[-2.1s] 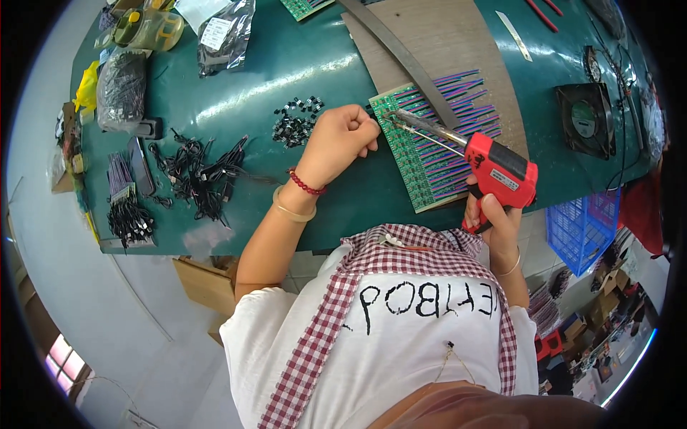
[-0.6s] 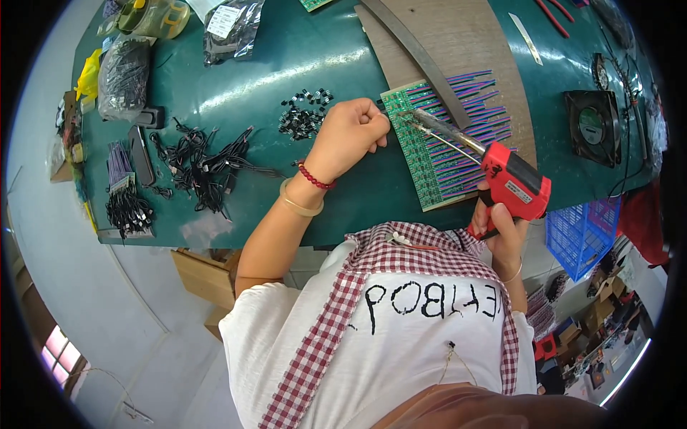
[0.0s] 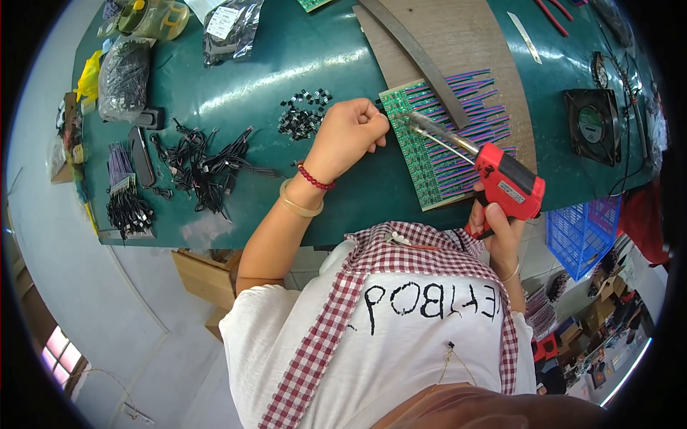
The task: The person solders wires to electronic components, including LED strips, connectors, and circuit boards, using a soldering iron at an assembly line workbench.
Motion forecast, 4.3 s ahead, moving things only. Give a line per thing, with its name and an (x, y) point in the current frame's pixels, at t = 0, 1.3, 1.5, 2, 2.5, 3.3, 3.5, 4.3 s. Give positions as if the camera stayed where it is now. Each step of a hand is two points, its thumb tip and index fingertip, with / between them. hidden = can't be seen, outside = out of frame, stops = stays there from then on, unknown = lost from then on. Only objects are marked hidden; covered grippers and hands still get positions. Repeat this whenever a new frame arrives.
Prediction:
red soldering gun: (497, 176) (651, 203) (649, 237) (586, 181) (487, 157) (512, 173) (501, 177) (495, 180)
small black component: hidden hidden hidden (373, 149) (440, 206) (391, 131) (393, 127) (392, 125)
left hand: (382, 123)/(380, 131) (322, 170)/(320, 166) (325, 148)/(323, 144) (359, 143)/(362, 136) (432, 200)/(433, 189) (386, 131)/(382, 136) stops
right hand: (490, 204)/(479, 183) (646, 192)/(641, 176) (642, 235)/(640, 206) (553, 207)/(550, 168) (439, 205)/(450, 162) (499, 202)/(491, 176) (492, 206)/(483, 185) (483, 207)/(480, 197)

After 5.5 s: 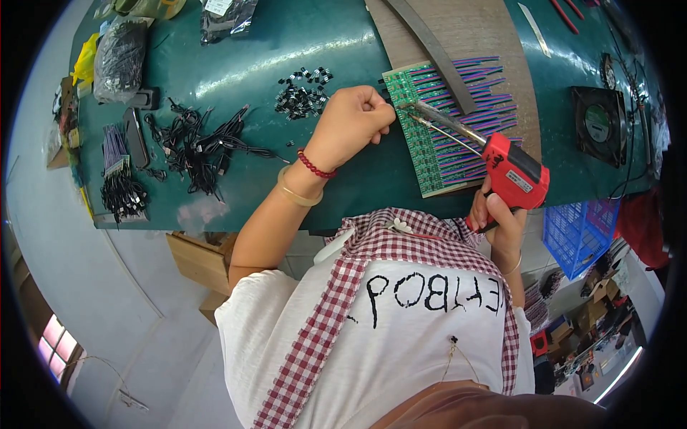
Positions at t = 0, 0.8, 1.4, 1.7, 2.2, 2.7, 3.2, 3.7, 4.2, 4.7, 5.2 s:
red soldering gun: (505, 166) (515, 171) (537, 172) (510, 167) (502, 163) (503, 159) (530, 170) (505, 173) (503, 173) (509, 176) (509, 180)
small black component: hidden hidden hidden (446, 218) (457, 211) (458, 202) (402, 130) (398, 117) stops
left hand: (390, 112)/(385, 117) (389, 110)/(384, 116) (338, 150)/(329, 145) (432, 207)/(430, 197) (449, 205)/(443, 196) (444, 202)/(443, 195) (392, 130)/(392, 133) (392, 121)/(389, 126) (393, 121)/(389, 125) unknown
right hand: (491, 194)/(486, 182) (502, 199)/(490, 178) (519, 199)/(506, 174) (464, 210)/(477, 164) (459, 200)/(474, 166) (460, 195)/(473, 164) (512, 197)/(504, 168) (493, 199)/(485, 181) (486, 201)/(485, 193) (493, 202)/(488, 188) (491, 206)/(488, 190)

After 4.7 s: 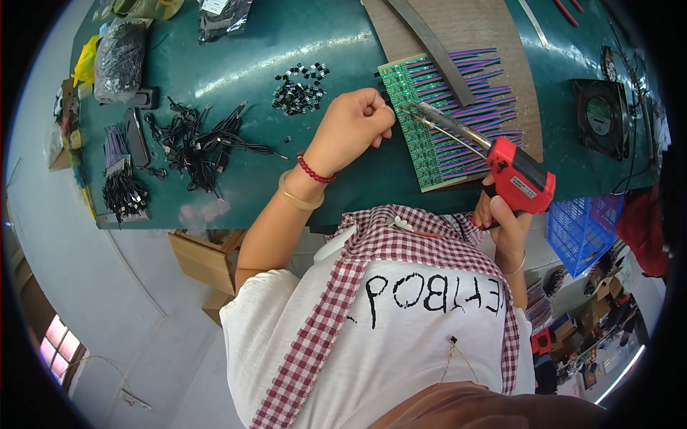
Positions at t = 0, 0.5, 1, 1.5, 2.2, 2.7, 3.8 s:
red soldering gun: (510, 171) (511, 174) (515, 174) (533, 171) (507, 153) (493, 165) (507, 176)
small black component: hidden hidden hidden hidden (445, 208) (448, 203) (397, 120)
right hand: (494, 197)/(489, 183) (492, 201)/(489, 184) (496, 202)/(491, 177) (512, 197)/(505, 173) (456, 199)/(471, 153) (447, 207)/(455, 169) (497, 203)/(485, 185)

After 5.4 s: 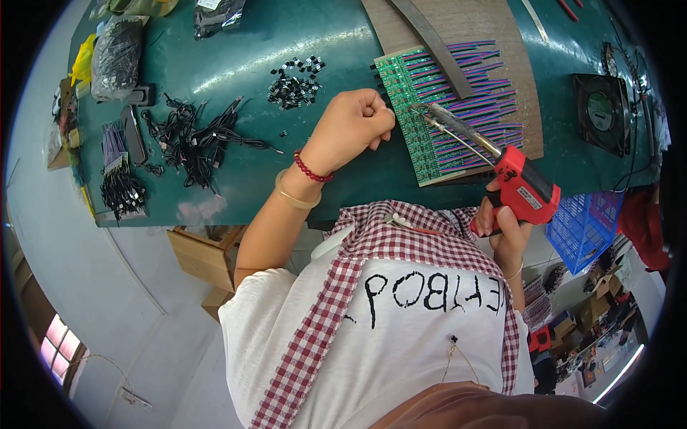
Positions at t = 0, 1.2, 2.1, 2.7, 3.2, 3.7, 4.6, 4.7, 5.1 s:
red soldering gun: (516, 180) (537, 175) (506, 148) (509, 160) (505, 181) (501, 185) (517, 193) stops
small black component: hidden hidden (455, 174) (396, 130) (396, 123) stops
right hand: (502, 208)/(491, 182) (523, 199)/(506, 175) (455, 178)/(455, 165) (491, 191)/(484, 160) (492, 208)/(482, 188) (486, 212)/(482, 204) (499, 219)/(490, 195) (501, 219)/(492, 193) (502, 216)/(493, 189)

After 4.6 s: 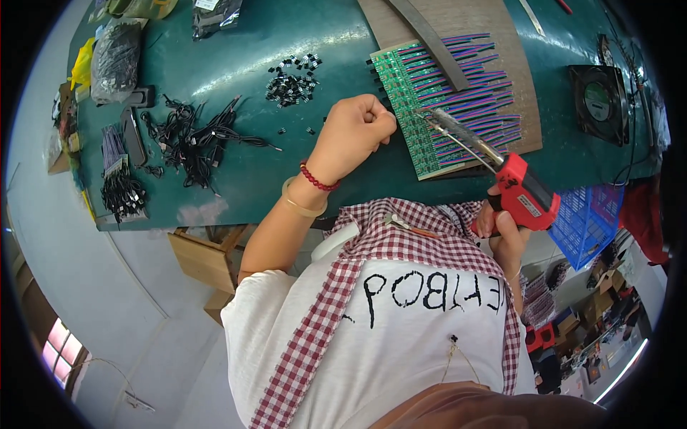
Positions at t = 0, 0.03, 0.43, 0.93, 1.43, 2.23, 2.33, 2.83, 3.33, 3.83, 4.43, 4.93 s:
red soldering gun: (517, 186) (519, 186) (518, 184) (532, 178) (541, 179) (513, 154) (496, 156) (524, 167) (506, 181) (504, 184) (505, 183) (516, 186)
small black component: hidden hidden hidden hidden hidden (450, 186) (446, 188) (392, 130) stops
left hand: (392, 119)/(386, 125) (392, 119)/(386, 125) (391, 119)/(386, 126) (334, 130)/(321, 123) (318, 112)/(311, 113) (440, 190)/(439, 176) (436, 194)/(434, 182) (391, 128)/(386, 138) stops
right hand: (499, 212)/(490, 188) (502, 212)/(492, 186) (503, 209)/(493, 182) (516, 203)/(504, 178) (524, 205)/(511, 176) (457, 189)/(469, 153) (452, 192)/(456, 164) (508, 192)/(499, 162) (495, 206)/(487, 188) (491, 210)/(487, 199) (493, 209)/(486, 194) (503, 214)/(492, 190)

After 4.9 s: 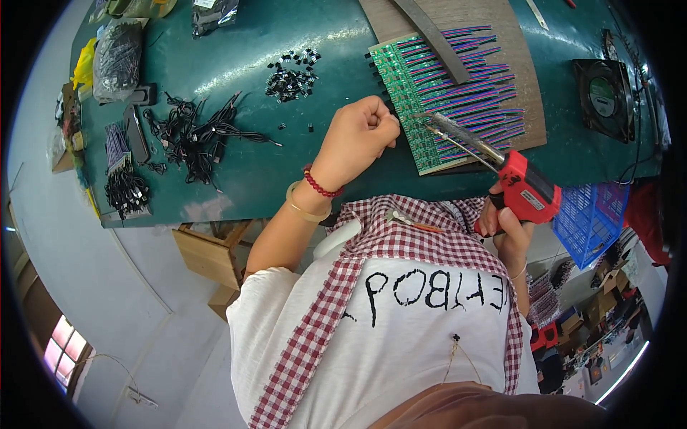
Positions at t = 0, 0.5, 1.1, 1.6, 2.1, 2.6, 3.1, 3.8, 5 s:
red soldering gun: (520, 182) (528, 180) (547, 178) (528, 150) (489, 139) (444, 150) (451, 133) (443, 131) (521, 158)
small black component: hidden hidden hidden (418, 168) (443, 170) (417, 188) hidden hidden (412, 153)
left hand: (395, 124)/(389, 130) (384, 128)/(377, 134) (308, 126)/(300, 120) (417, 155)/(414, 141) (441, 164)/(438, 155) (410, 189)/(410, 181) (411, 172)/(409, 169) (407, 169)/(403, 166) (404, 155)/(403, 155)
right hand: (507, 210)/(495, 186) (512, 205)/(500, 181) (530, 200)/(516, 176) (488, 183)/(498, 150) (446, 175)/(451, 162) (426, 191)/(436, 172) (435, 179)/(447, 163) (429, 179)/(439, 163) (489, 185)/(489, 156)

